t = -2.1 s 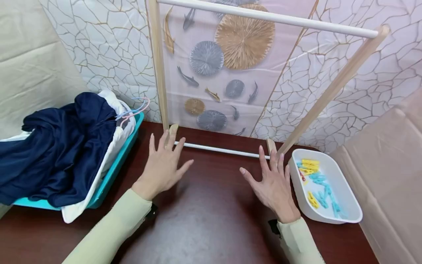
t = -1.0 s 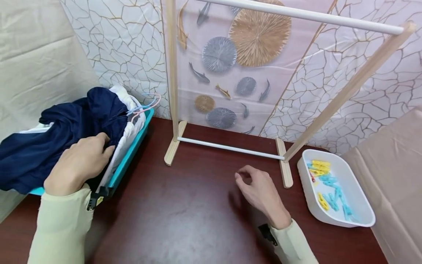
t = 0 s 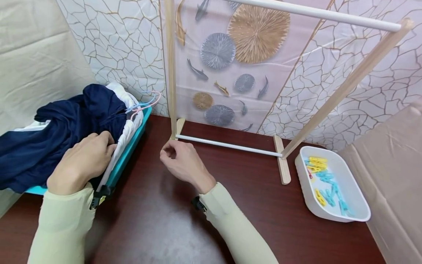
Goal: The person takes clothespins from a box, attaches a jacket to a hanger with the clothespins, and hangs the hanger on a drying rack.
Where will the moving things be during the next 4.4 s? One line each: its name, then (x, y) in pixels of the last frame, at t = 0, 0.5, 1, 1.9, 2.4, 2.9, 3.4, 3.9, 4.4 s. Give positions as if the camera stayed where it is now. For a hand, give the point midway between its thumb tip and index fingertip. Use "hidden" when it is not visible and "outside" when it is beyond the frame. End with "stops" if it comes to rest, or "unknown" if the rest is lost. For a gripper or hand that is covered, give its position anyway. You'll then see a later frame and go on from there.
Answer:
navy blue jacket: (66, 132) (65, 133) (65, 132) (65, 133) (64, 132) (66, 129) (74, 125) (74, 139) (76, 134)
light blue hanger: (128, 111) (128, 112) (118, 99) (121, 107) (114, 98) (115, 96) (108, 91) (92, 77) (84, 68)
left hand: (120, 145) (118, 149) (109, 138) (117, 140) (113, 137) (114, 139) (103, 134) (87, 138) (83, 139)
right hand: (167, 154) (147, 146) (127, 131) (132, 128) (121, 123) (114, 125) (113, 124) (102, 115) (98, 107)

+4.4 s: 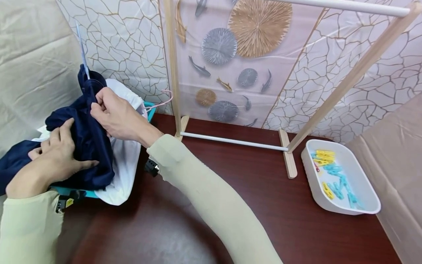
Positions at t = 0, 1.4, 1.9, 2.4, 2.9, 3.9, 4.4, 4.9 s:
navy blue jacket: (82, 136) (79, 125) (81, 108) (101, 111) (118, 123) (142, 145) (168, 156) (199, 165)
light blue hanger: (87, 70) (69, 47) (79, 30) (130, 45) (185, 65) (215, 100) (231, 109) (259, 105)
left hand: (90, 140) (117, 148) (88, 128) (94, 136) (68, 129) unknown
right hand: (102, 108) (95, 95) (102, 86) (136, 101) (171, 113) (200, 142) (222, 153) (255, 151)

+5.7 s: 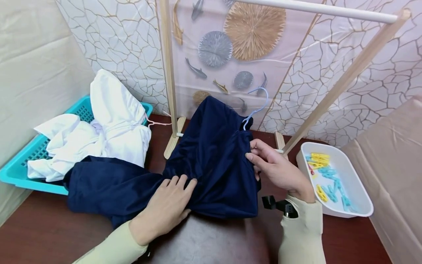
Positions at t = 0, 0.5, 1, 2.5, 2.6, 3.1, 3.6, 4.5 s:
navy blue jacket: (198, 169) (197, 173) (199, 170) (216, 168) (217, 167) (230, 175) (237, 173) (230, 177)
light blue hanger: (249, 117) (249, 118) (251, 117) (278, 114) (279, 113) (280, 112) (284, 109) (291, 107)
left hand: (196, 193) (154, 193) (148, 196) (157, 179) (150, 176) (196, 192) (228, 222) (185, 194)
right hand: (252, 155) (252, 155) (254, 154) (279, 150) (281, 148) (288, 143) (299, 136) (310, 130)

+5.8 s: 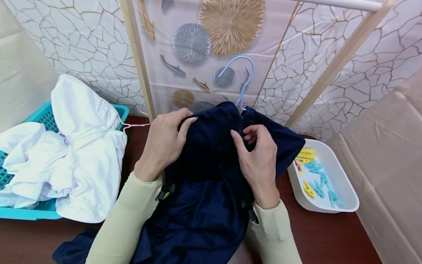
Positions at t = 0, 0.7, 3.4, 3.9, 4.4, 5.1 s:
light blue hanger: (241, 99) (234, 97) (225, 96) (226, 96) (227, 97) (229, 101)
turquoise clothespin: hidden hidden hidden (309, 160) (312, 153) (305, 137)
left hand: (201, 120) (197, 115) (188, 117) (188, 117) (188, 118) (190, 120)
right hand: (243, 133) (230, 148) unknown

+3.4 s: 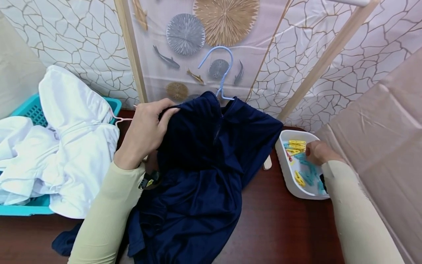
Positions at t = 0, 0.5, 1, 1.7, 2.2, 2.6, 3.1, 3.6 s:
light blue hanger: (221, 88) (221, 89) (222, 90) (224, 93) (226, 95) (232, 99) (235, 101) (229, 96)
turquoise clothespin: hidden (300, 152) (302, 145) (297, 129) (296, 126) (288, 130) (286, 130) (284, 126)
left hand: (184, 110) (183, 110) (184, 111) (186, 113) (187, 114) (190, 115) (192, 115) (186, 112)

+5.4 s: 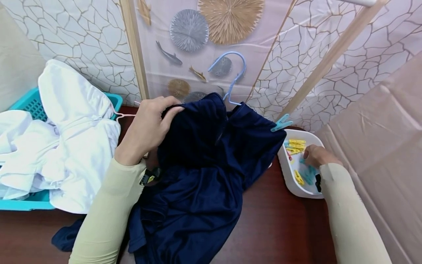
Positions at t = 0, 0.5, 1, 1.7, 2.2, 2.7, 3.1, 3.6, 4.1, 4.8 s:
light blue hanger: (229, 94) (229, 94) (229, 95) (231, 96) (231, 96) (233, 98) (234, 99) (244, 93) (251, 94) (268, 98)
turquoise clothespin: (304, 161) (303, 158) (306, 157) (310, 131) (306, 123) (262, 127) (249, 124) (256, 117) (264, 116) (250, 120)
left hand: (188, 109) (188, 109) (189, 110) (190, 111) (190, 111) (193, 113) (194, 115) (179, 114) (180, 117) (191, 123)
right hand: (309, 162) (309, 159) (309, 154) (316, 128) (311, 121) (265, 123) (251, 121) (260, 117) (269, 114) (254, 116)

